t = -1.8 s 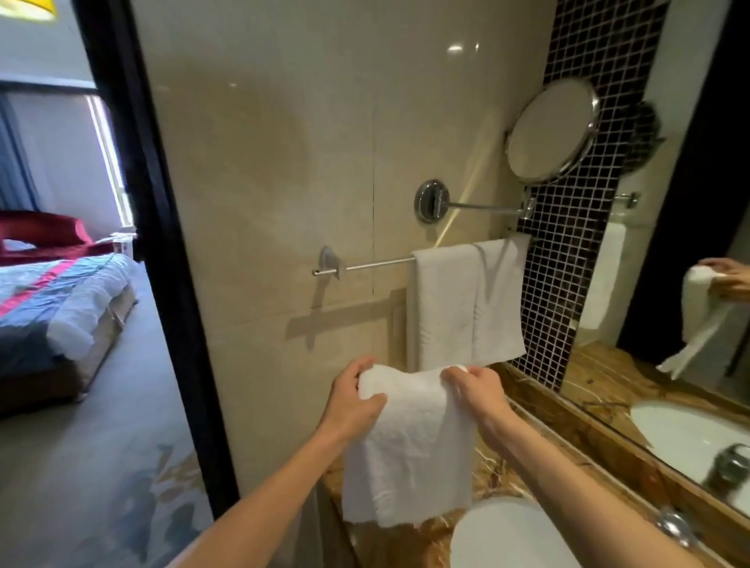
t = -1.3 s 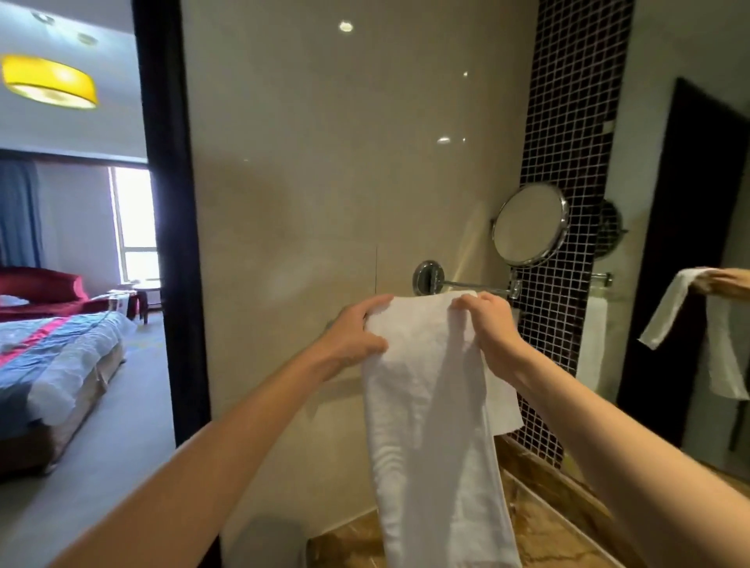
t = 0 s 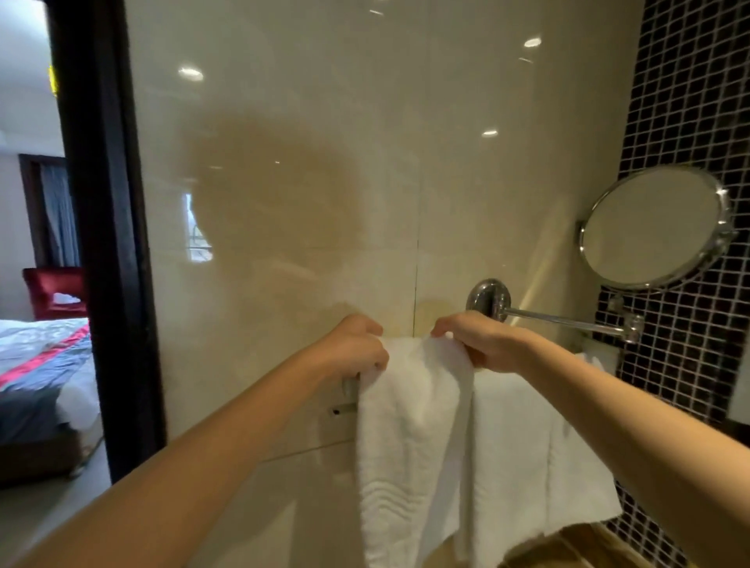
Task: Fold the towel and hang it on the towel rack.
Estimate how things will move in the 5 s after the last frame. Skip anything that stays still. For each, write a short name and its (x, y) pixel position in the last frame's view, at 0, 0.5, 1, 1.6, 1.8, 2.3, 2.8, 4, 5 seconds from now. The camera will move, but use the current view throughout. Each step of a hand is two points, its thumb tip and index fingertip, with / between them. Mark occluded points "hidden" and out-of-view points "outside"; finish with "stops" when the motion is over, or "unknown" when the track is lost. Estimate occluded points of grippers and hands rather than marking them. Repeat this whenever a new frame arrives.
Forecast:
white hand towel: (412, 445) (439, 487) (438, 494) (434, 499) (434, 499) (430, 501) (419, 488) (422, 476) (419, 473)
left hand: (384, 362)/(380, 330) (389, 387)/(394, 381) (414, 394)/(410, 382) (408, 392)/(402, 385) (407, 407)/(409, 389) (401, 483)/(404, 463) outside outside outside
right hand: (432, 334)/(433, 343) (457, 376)/(450, 373) (427, 387)/(427, 390) (429, 382)/(434, 402) (417, 386)/(408, 376) (416, 397)/(409, 389) (418, 390)/(404, 388) (415, 382)/(412, 395) (408, 388)/(398, 375)

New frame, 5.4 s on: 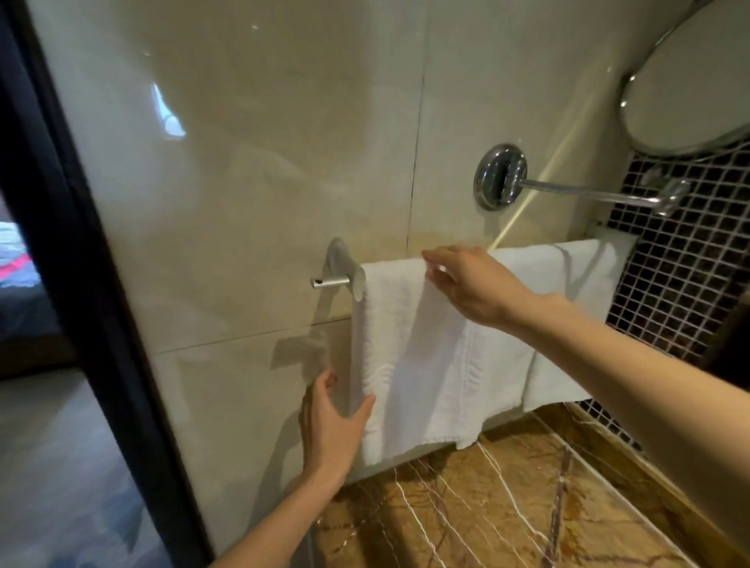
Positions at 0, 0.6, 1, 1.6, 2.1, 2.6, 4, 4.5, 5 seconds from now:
white hand towel: (502, 351) (502, 351) (502, 351) (515, 337) (509, 336) (512, 339) (507, 335) (511, 333) (509, 340)
white hand towel: (577, 299) (577, 299) (577, 299) (577, 299) (577, 299) (577, 299) (610, 308) (603, 305) (603, 305)
left hand: (369, 395)/(333, 368) (371, 246)/(370, 238) (417, 272)/(404, 265) (489, 263)/(476, 252) (477, 266)/(464, 259) (505, 256)/(501, 250) (570, 275)/(569, 243) (525, 262)/(507, 243) (498, 263)/(492, 256)
right hand: (430, 269)/(430, 267) (433, 270)/(429, 275) (440, 286)/(438, 257) (524, 279)/(505, 232) (530, 289)/(507, 239) (550, 295)/(534, 242) (604, 278)/(587, 247) (564, 279)/(542, 232) (540, 278)/(515, 239)

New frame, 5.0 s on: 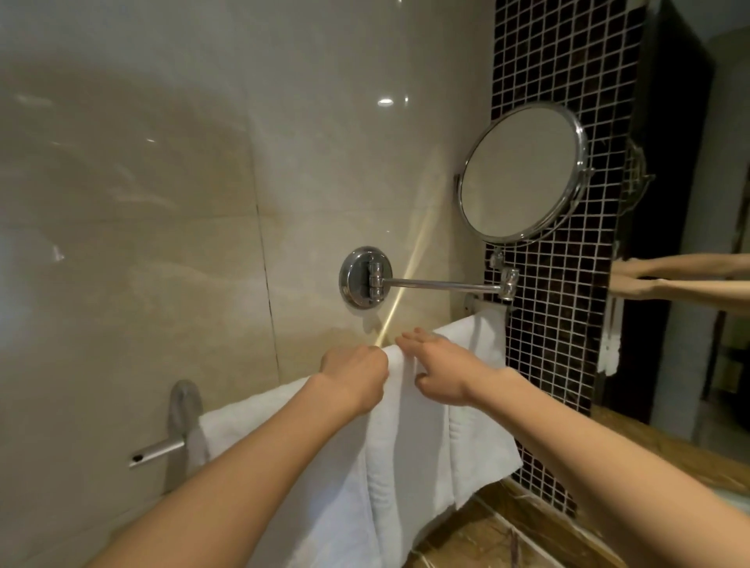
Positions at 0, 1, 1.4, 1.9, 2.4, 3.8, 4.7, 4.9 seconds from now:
white hand towel: (305, 498) (297, 507) (297, 514) (284, 544) (252, 563) (289, 500) (291, 495) (287, 485)
left hand: (379, 367)/(374, 358) (310, 395)/(300, 382) (294, 403)/(275, 395) (263, 504)/(275, 491) outside outside (414, 567)/(389, 560) (401, 555)/(367, 543)
right hand: (422, 374)/(393, 335) (347, 407)/(315, 370) (354, 394)/(335, 376) (291, 403)/(283, 367) (252, 409)/(266, 398) (256, 414)/(253, 396) (381, 370)/(366, 350) (379, 369)/(365, 350)

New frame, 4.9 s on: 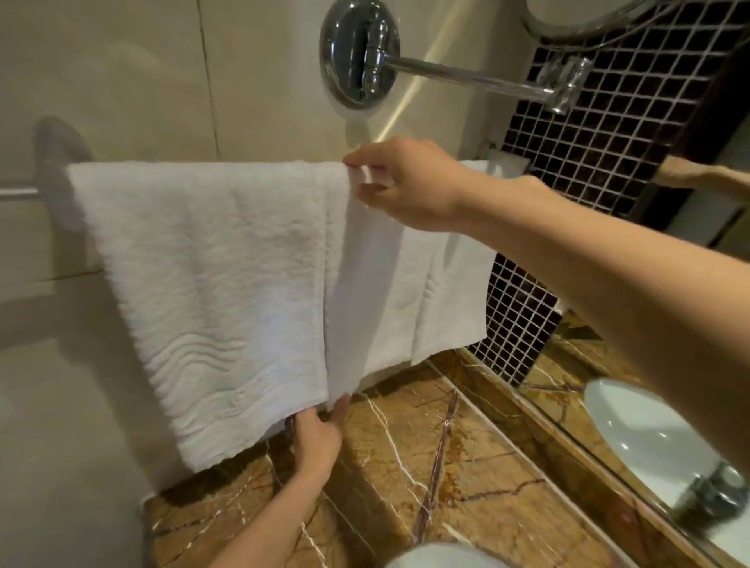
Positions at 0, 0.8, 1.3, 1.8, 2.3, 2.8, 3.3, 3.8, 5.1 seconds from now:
white hand towel: (375, 281) (375, 281) (376, 287) (380, 288) (377, 291) (381, 267) stops
white hand towel: (455, 281) (455, 281) (455, 281) (455, 281) (455, 281) (455, 281) (470, 268) stops
left hand: (347, 391)/(316, 378) (346, 423)/(336, 427) (351, 414)/(345, 408) (365, 424)/(352, 419) (355, 420)/(337, 417) (445, 387)/(427, 356) (422, 352)/(391, 330) (423, 356)/(411, 351) (435, 373)/(424, 358)
right hand: (357, 180)/(343, 156) (348, 191)/(340, 155) (373, 198)/(350, 155) (378, 198)/(351, 154) (384, 207)/(352, 154) (441, 217)/(410, 165) (457, 201)/(421, 156) (456, 196)/(419, 158) (468, 211)/(452, 169)

